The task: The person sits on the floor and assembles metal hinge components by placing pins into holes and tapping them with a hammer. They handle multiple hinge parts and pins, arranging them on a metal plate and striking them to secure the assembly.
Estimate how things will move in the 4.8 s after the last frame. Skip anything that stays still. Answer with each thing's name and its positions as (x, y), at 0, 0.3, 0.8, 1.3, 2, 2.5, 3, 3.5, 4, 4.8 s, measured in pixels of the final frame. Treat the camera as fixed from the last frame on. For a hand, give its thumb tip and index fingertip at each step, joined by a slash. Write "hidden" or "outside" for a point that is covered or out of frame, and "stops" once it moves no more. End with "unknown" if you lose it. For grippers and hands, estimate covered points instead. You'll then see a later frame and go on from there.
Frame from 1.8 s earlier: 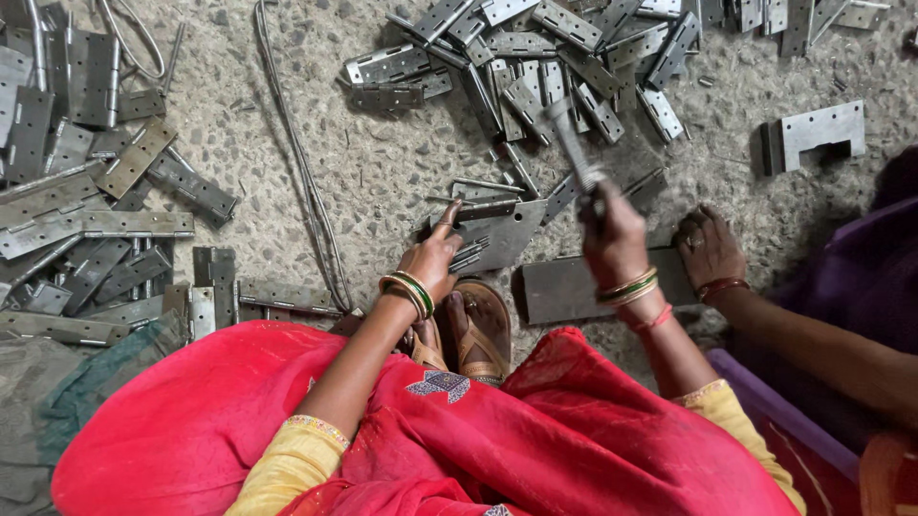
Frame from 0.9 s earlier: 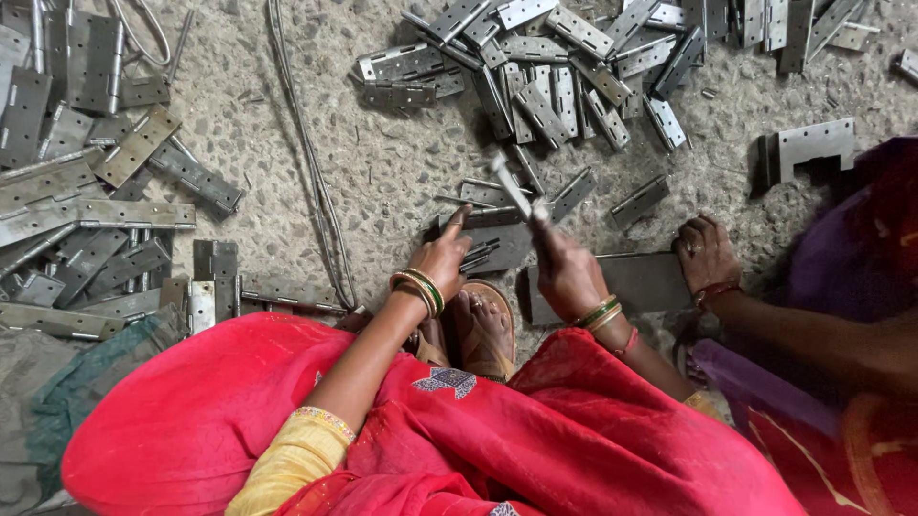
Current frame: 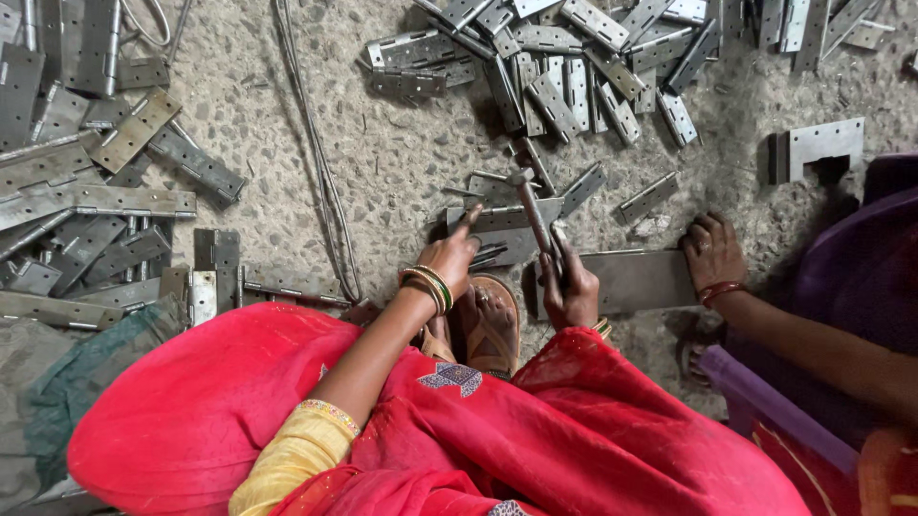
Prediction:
steel rod hammer: (535, 218) (528, 244) (552, 227) (608, 204) (608, 204) (608, 204) (608, 204) (608, 204) (608, 204) hidden
bunch of steel hinges: (486, 255) (479, 257) (482, 261) (448, 242) (408, 251) (426, 246) (415, 258) (420, 255) stops
folded steel hinge with pin: (495, 219) (493, 221) (500, 224) (503, 201) (516, 189) (559, 126) (552, 102) (523, 220) (529, 203) hidden
left hand: (463, 252)/(468, 256) (451, 260)/(473, 247) (449, 272)/(468, 256) (460, 273)/(453, 257) (420, 247)/(413, 235) (424, 238)/(429, 223) (427, 246)/(426, 233) (432, 243)/(432, 230) (430, 247)/(437, 230) (436, 257)/(437, 239)
right hand: (548, 254)/(554, 232) (555, 275)/(563, 257) (562, 260)/(570, 251) (525, 213)/(514, 188) (526, 196)/(513, 181) (543, 137)/(552, 115) (566, 99)/(564, 96) (534, 248)/(524, 209) (542, 218)/(538, 200) (542, 106)/(557, 92)

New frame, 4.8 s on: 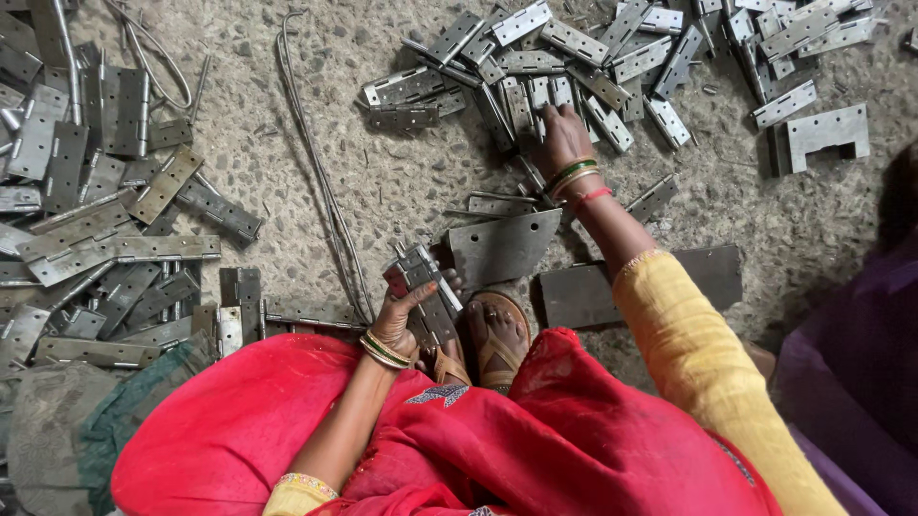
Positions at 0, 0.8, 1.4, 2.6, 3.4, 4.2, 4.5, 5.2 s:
steel rod hammer: hidden (567, 219) (585, 241) (565, 254) (547, 238) (515, 264) (536, 274) (523, 284)
bunch of steel hinges: (423, 287) (418, 290) (423, 289) (489, 266) (494, 268) (491, 276) (495, 272) (488, 274)
left hand: (432, 287)/(433, 270) (423, 276)/(428, 263) (407, 275)/(418, 258) (506, 288)/(496, 248) (507, 292)/(495, 250) (511, 293)/(503, 260) (511, 295)/(499, 254) (512, 290)/(495, 242)
right hand: (527, 136)/(541, 122) (556, 206)/(550, 191) (511, 266)/(508, 246) (590, 287)/(575, 305) (561, 305)/(562, 315) (530, 302)/(539, 304) (533, 305)/(554, 312) (527, 328)/(544, 328)

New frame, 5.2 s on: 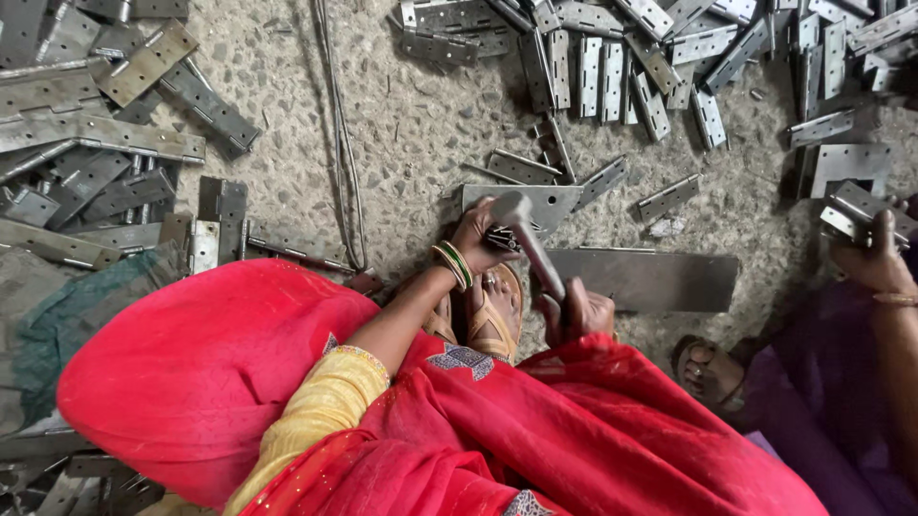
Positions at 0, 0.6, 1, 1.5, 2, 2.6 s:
steel rod hammer: (534, 252) (531, 224) (530, 228) (546, 216) (602, 184) (602, 184)
bunch of steel hinges: (501, 235) (503, 235) (503, 238) (505, 241) (514, 209) (769, 485)
left hand: (523, 256)/(514, 203) (521, 258)/(515, 213) (524, 261)/(518, 217) (518, 262)/(518, 219) (542, 241)/(535, 209) (663, 299)/(684, 261)
right hand: (543, 298)/(559, 300) (545, 271)/(560, 273) (542, 275)/(559, 279) (556, 257)/(565, 262) (548, 269)/(580, 190) (718, 486)/(752, 479)

